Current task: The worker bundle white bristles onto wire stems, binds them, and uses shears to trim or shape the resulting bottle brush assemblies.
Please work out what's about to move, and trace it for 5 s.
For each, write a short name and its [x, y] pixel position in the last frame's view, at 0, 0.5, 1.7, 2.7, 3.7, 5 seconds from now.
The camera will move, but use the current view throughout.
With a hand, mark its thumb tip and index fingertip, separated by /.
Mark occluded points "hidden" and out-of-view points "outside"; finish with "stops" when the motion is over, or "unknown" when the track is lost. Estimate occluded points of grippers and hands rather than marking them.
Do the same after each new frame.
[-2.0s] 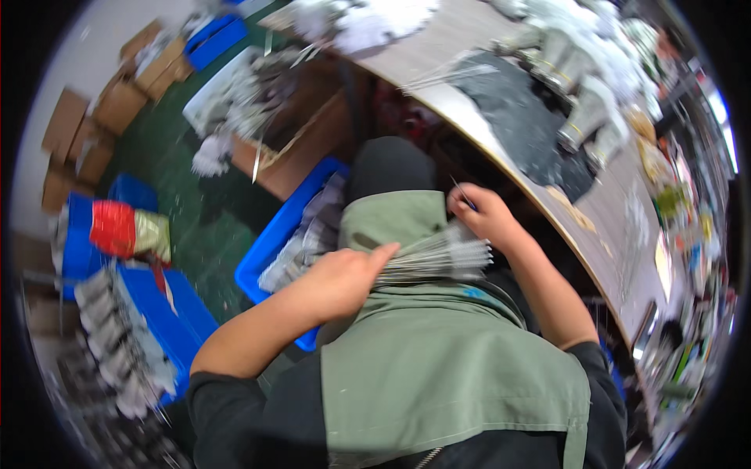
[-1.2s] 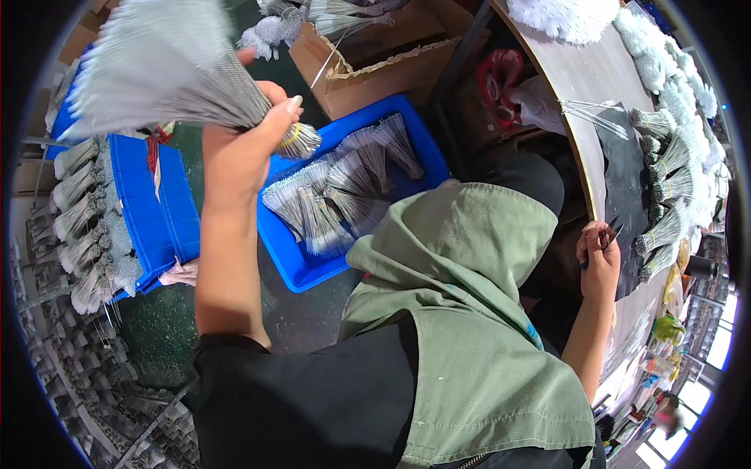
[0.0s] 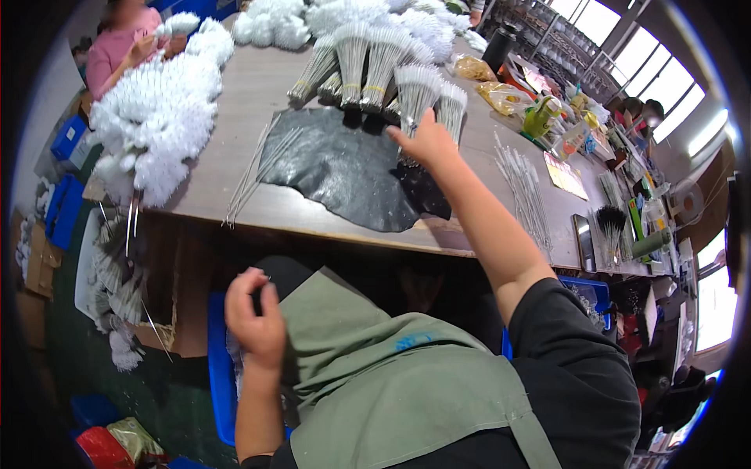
banded bundle of white wire brushes: [414, 96] [428, 127] [361, 307] [376, 327] [370, 322] [358, 320]
small blue-handled thread snips: [415, 226] [458, 161] [613, 333] [417, 312] [416, 311] [413, 295]
left hand: [268, 288]/[259, 273] [331, 295]/[323, 277] [349, 316]/[353, 286] [354, 311]/[359, 301] [354, 318]/[347, 302] [364, 320]/[363, 301]
right hand: [393, 135]/[430, 121] [433, 168]/[419, 157] [624, 394]/[666, 374] [402, 347]/[379, 301] [427, 312]/[422, 332] [426, 296]/[417, 321]

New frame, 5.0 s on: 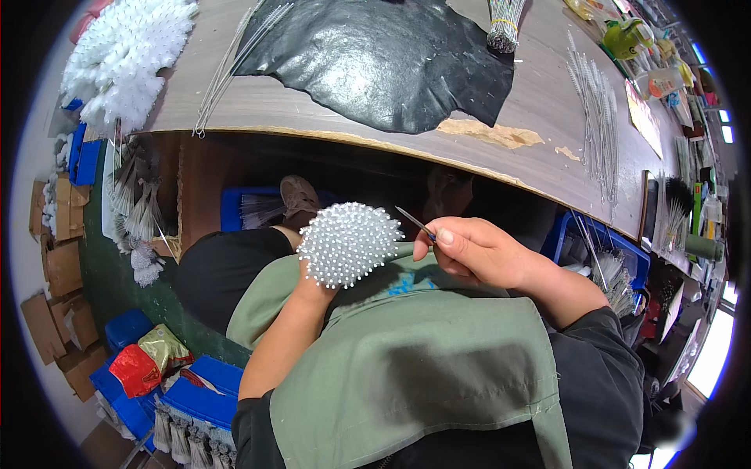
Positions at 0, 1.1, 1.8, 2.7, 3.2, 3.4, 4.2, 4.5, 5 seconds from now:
banded bundle of white wire brushes: [349, 244] [362, 241] [362, 240] [361, 243] [347, 234] [335, 224] [346, 242] [355, 249] [353, 244]
small blue-handled thread snips: [420, 226] [407, 220] [398, 263] [387, 265] [394, 257] [403, 229] [370, 193] [372, 194] [376, 196]
left hand: [363, 237]/[366, 213] [343, 225]/[344, 208] [340, 225]/[340, 208] [350, 230]/[341, 209] [329, 221]/[343, 205] [359, 222]/[357, 197] [365, 232]/[361, 205] [373, 233]/[373, 218] [360, 219]/[373, 205]
right hand: [437, 234]/[420, 263] [424, 223]/[407, 249] [412, 269]/[408, 298] [397, 270]/[402, 299] [411, 261]/[410, 292] [401, 262]/[387, 237] [368, 269]/[350, 209] [372, 252]/[355, 209] [375, 278]/[353, 205]

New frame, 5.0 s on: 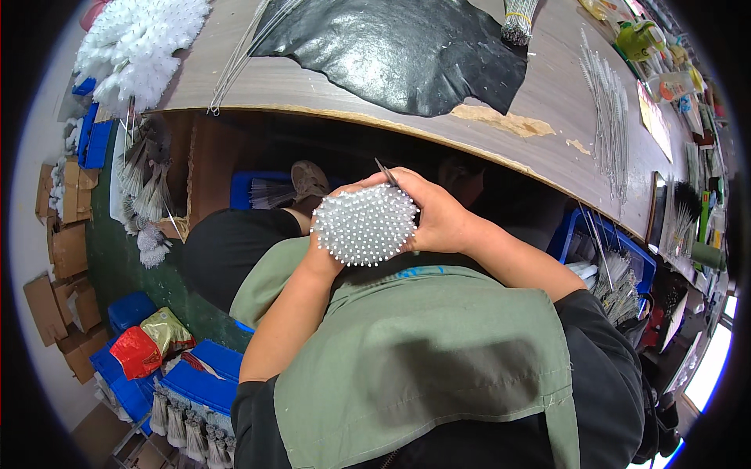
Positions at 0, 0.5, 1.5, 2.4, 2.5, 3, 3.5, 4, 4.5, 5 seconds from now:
banded bundle of white wire brushes: [365, 224] [351, 218] [347, 225] [343, 234] [351, 234] [357, 237] [331, 224] [375, 197] [430, 163] [430, 173]
small blue-handled thread snips: [390, 177] [409, 188] [411, 248] [424, 229] [436, 213] [423, 195] [427, 179] [430, 161] [440, 157] [452, 170]
left hand: [373, 200]/[386, 188] [379, 211]/[383, 187] [334, 185]/[349, 194] [334, 187]/[345, 197] [356, 200]/[356, 195] [349, 201]/[358, 200] [420, 195]/[436, 199] [556, 243]/[554, 250] [558, 236]/[557, 234] [558, 233]/[559, 223]
right hand: [385, 258]/[367, 184] [393, 253]/[385, 177] [426, 255]/[416, 263] [441, 246]/[421, 246] [451, 229]/[424, 229] [432, 225]/[411, 204] [385, 267]/[358, 188] [387, 211]/[395, 137] [401, 202]/[414, 133] [404, 225]/[420, 146]

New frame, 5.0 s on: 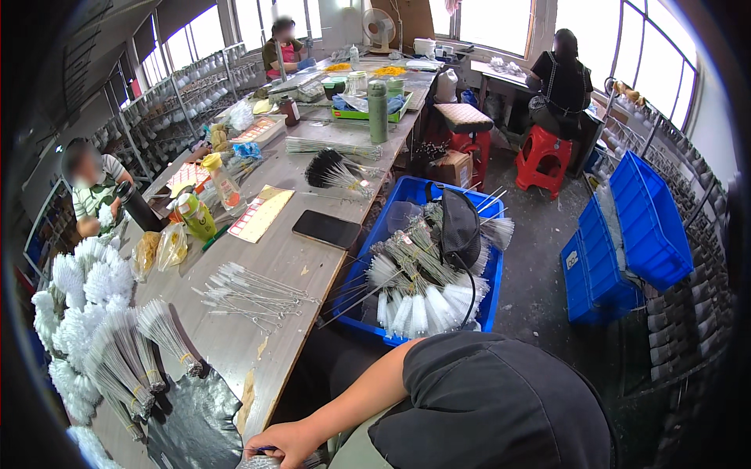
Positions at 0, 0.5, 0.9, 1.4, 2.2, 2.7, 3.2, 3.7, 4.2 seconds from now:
banded bundle of white wire brushes: [263, 463] [272, 468] outside outside outside outside outside stops
small blue-handled thread snips: [265, 449] [277, 452] [281, 452] [286, 453] [290, 455] stops
left hand: [325, 365]/[324, 356] [312, 365]/[305, 355] [300, 467]/[288, 461] outside outside outside outside outside outside
right hand: outside/[253, 458] outside/[262, 462] outside outside/[279, 464] outside/[280, 467] outside/[281, 466] outside outside outside

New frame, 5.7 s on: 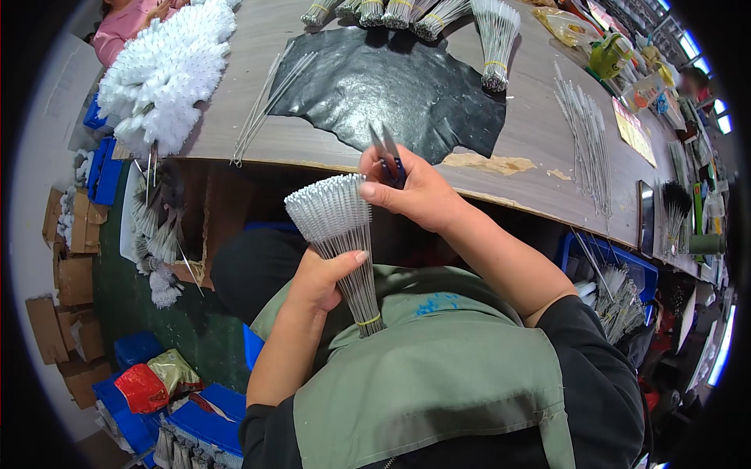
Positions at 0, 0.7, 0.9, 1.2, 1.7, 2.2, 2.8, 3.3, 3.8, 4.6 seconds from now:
small blue-handled thread snips: [390, 158] [386, 146] [389, 147] [385, 154] [382, 151] [390, 151] [384, 157] [391, 153] [398, 154] [407, 154]
left hand: [361, 256]/[357, 218] [364, 257]/[363, 225] [364, 259]/[364, 224] [362, 262]/[365, 226] [359, 263]/[359, 225] [362, 267]/[360, 228] [362, 272]/[358, 232] [366, 271]/[361, 231] [369, 271]/[365, 232] [368, 268]/[365, 236]
right hand: [358, 190]/[373, 183] [360, 177]/[387, 177] [364, 182]/[389, 180] [359, 184]/[375, 182] [359, 187]/[377, 184] [369, 181]/[381, 184] [363, 194]/[378, 195] [367, 193]/[372, 188] [371, 200]/[382, 190] [387, 200]/[391, 189]

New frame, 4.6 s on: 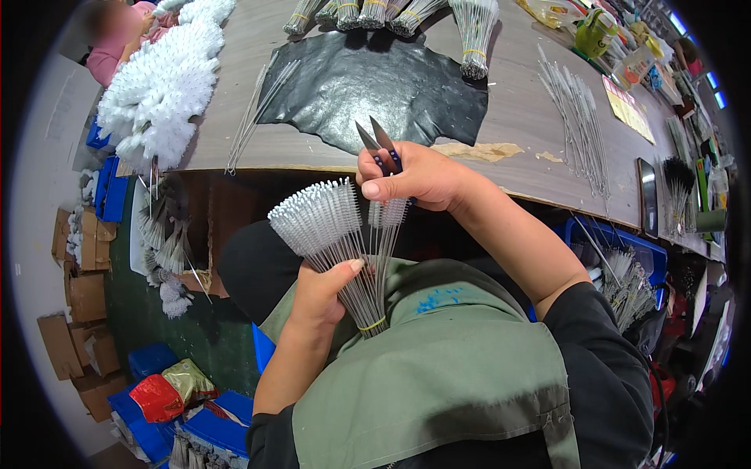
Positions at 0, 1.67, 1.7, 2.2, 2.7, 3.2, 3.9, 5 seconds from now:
small blue-handled thread snips: [383, 149] [380, 137] [375, 129] [357, 154] [358, 149] [368, 152] [370, 174] [370, 163]
right hand: [364, 195]/[371, 184] [364, 166]/[366, 173] [353, 153]/[359, 162] [352, 211]/[356, 188] [358, 204]/[363, 188] [366, 200]/[373, 182] [370, 215]/[371, 195] [364, 203]/[356, 190]

